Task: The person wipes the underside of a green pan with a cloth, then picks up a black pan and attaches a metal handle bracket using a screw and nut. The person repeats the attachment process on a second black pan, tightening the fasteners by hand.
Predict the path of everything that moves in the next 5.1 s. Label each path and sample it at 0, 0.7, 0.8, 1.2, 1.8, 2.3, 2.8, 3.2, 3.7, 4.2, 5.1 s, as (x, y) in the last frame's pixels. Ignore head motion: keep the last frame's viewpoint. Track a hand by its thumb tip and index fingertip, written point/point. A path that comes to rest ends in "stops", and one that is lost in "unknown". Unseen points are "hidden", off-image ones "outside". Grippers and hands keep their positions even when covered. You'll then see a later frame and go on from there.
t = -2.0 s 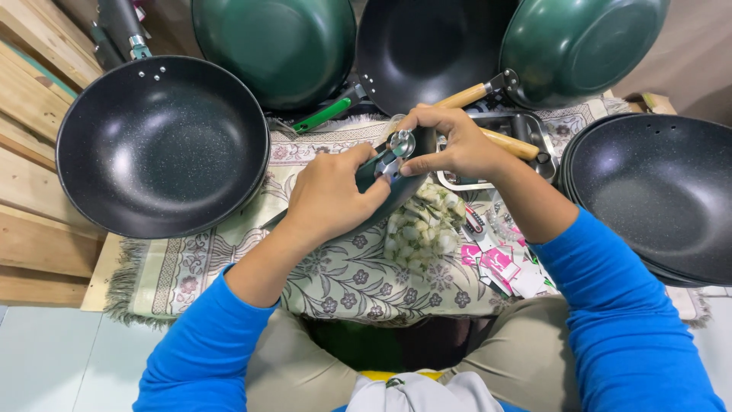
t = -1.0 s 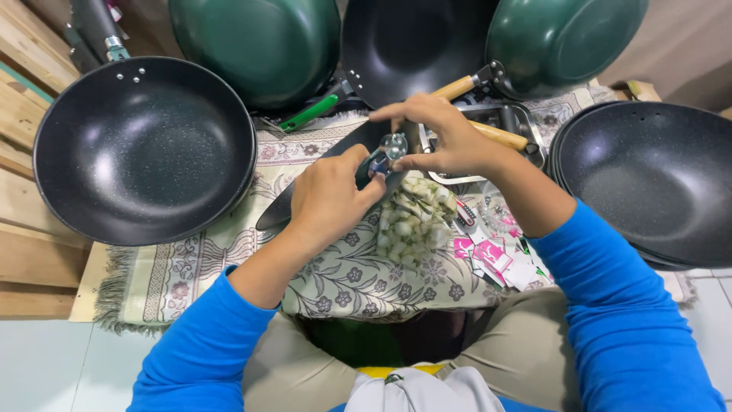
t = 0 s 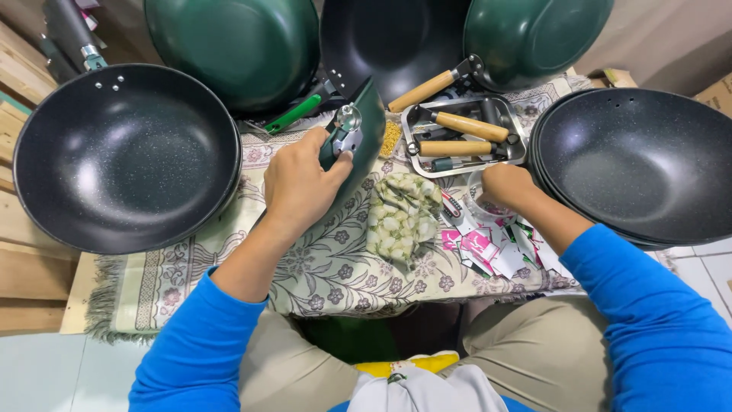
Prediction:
small green wok with black interior: (339, 162) (332, 163) (330, 163) (325, 157) (309, 149) (302, 156) (296, 156) stops
small screw: hidden hidden hidden (438, 142) (354, 65) hidden hidden hidden hidden hidden hidden
left hand: (344, 155)/(329, 155) (346, 157)/(331, 158) (347, 159)/(331, 159) (345, 157)/(329, 159) (340, 155)/(327, 160) (334, 153)/(322, 159) (333, 154)/(319, 161) stops
right hand: (482, 198)/(489, 192) (490, 197)/(487, 192) (486, 189)/(485, 182) (429, 146)/(438, 135) (354, 74)/(356, 52) (314, 138)/(308, 135) (334, 146)/(331, 155) stops

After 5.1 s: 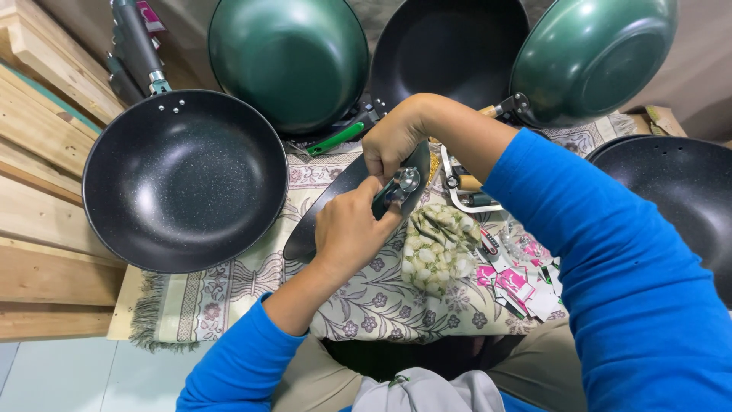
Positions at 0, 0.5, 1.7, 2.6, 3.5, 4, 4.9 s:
small green wok with black interior: (355, 200) (353, 198) (361, 188) (371, 184) stops
metal handle bracket: (406, 183) (406, 183) (410, 185) (397, 168) (402, 169) (403, 171) (409, 176)
left hand: (396, 203)/(378, 206) (396, 205)/(378, 204) (401, 206)/(394, 210) (397, 185)/(394, 188) (402, 187)/(399, 189) (401, 188)/(399, 189) (407, 194)/(404, 193)
right hand: (388, 183)/(386, 192) (386, 186)/(393, 193) (409, 180)/(391, 186) (519, 219)/(519, 216) (530, 218)/(525, 214) (523, 221)/(529, 220) (483, 200)/(483, 191)

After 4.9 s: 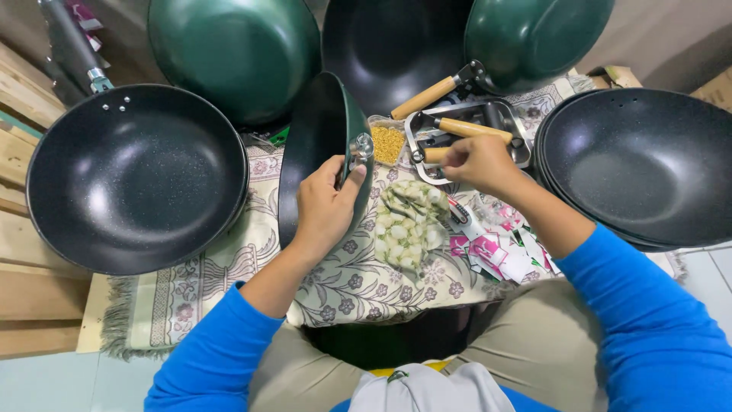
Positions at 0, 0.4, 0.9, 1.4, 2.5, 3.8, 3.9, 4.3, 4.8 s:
small metal nut: (443, 164) (371, 155) (357, 158) (358, 158) (360, 158) (363, 160) (362, 158) (360, 157) (356, 156)
right hand: (447, 173)/(447, 164) (365, 158)/(363, 147) (356, 154)/(354, 152) (358, 154)/(358, 153) (360, 155)/(364, 150) (363, 161)/(359, 151) (367, 156)/(366, 153) (364, 157)/(365, 156) (360, 157)/(361, 157)

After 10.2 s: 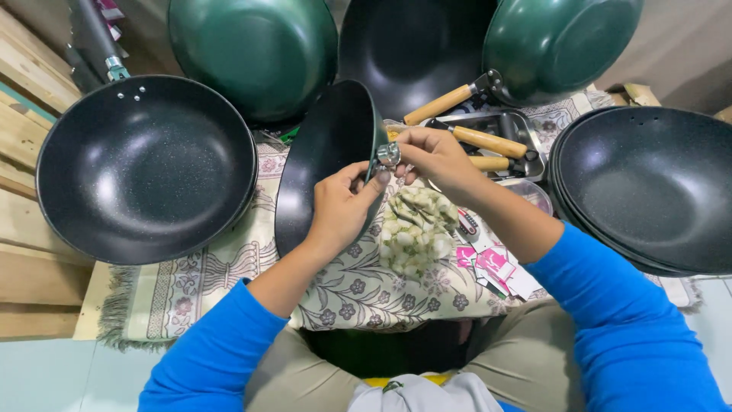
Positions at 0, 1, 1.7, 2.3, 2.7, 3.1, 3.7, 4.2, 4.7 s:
small green wok with black interior: (328, 172) (360, 197) (354, 202) stops
metal handle bracket: (388, 156) (458, 204) stops
small screw: hidden hidden hidden hidden hidden hidden (424, 183) (423, 186) (433, 195)
left hand: (387, 172)/(380, 170) (436, 245)/(438, 210) (486, 220)/(481, 194) (502, 212)/(497, 210) (502, 210)/(497, 215) (506, 217)/(503, 213) (424, 183)/(422, 180) (422, 186)/(424, 185) (429, 197)/(429, 197)
right hand: (393, 150)/(391, 152) (438, 186)/(449, 188) (477, 173)/(483, 170) (502, 197)/(505, 199) (507, 198)/(508, 204) (499, 190)/(505, 182) (428, 189)/(429, 179) (428, 192)/(430, 176) (437, 190)/(443, 195)

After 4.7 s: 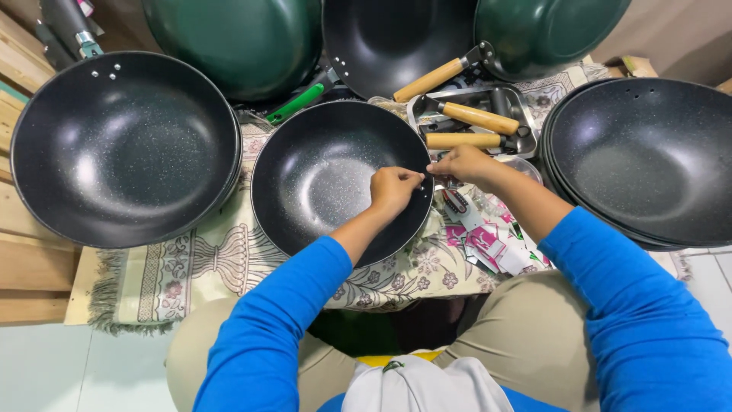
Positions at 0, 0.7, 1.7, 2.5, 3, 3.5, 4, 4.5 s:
left hand: (419, 177)/(419, 177) (422, 176)/(421, 175) (422, 179)/(421, 176) (419, 169)/(428, 154) (503, 181)/(496, 180) (494, 194)/(490, 192) (492, 196)/(491, 193) (499, 192)/(499, 186)
right hand: (428, 170)/(435, 175) (426, 170)/(432, 174) (432, 179)/(437, 178) (456, 154)/(459, 154) (502, 174)/(508, 173) (504, 171)/(506, 177) stops

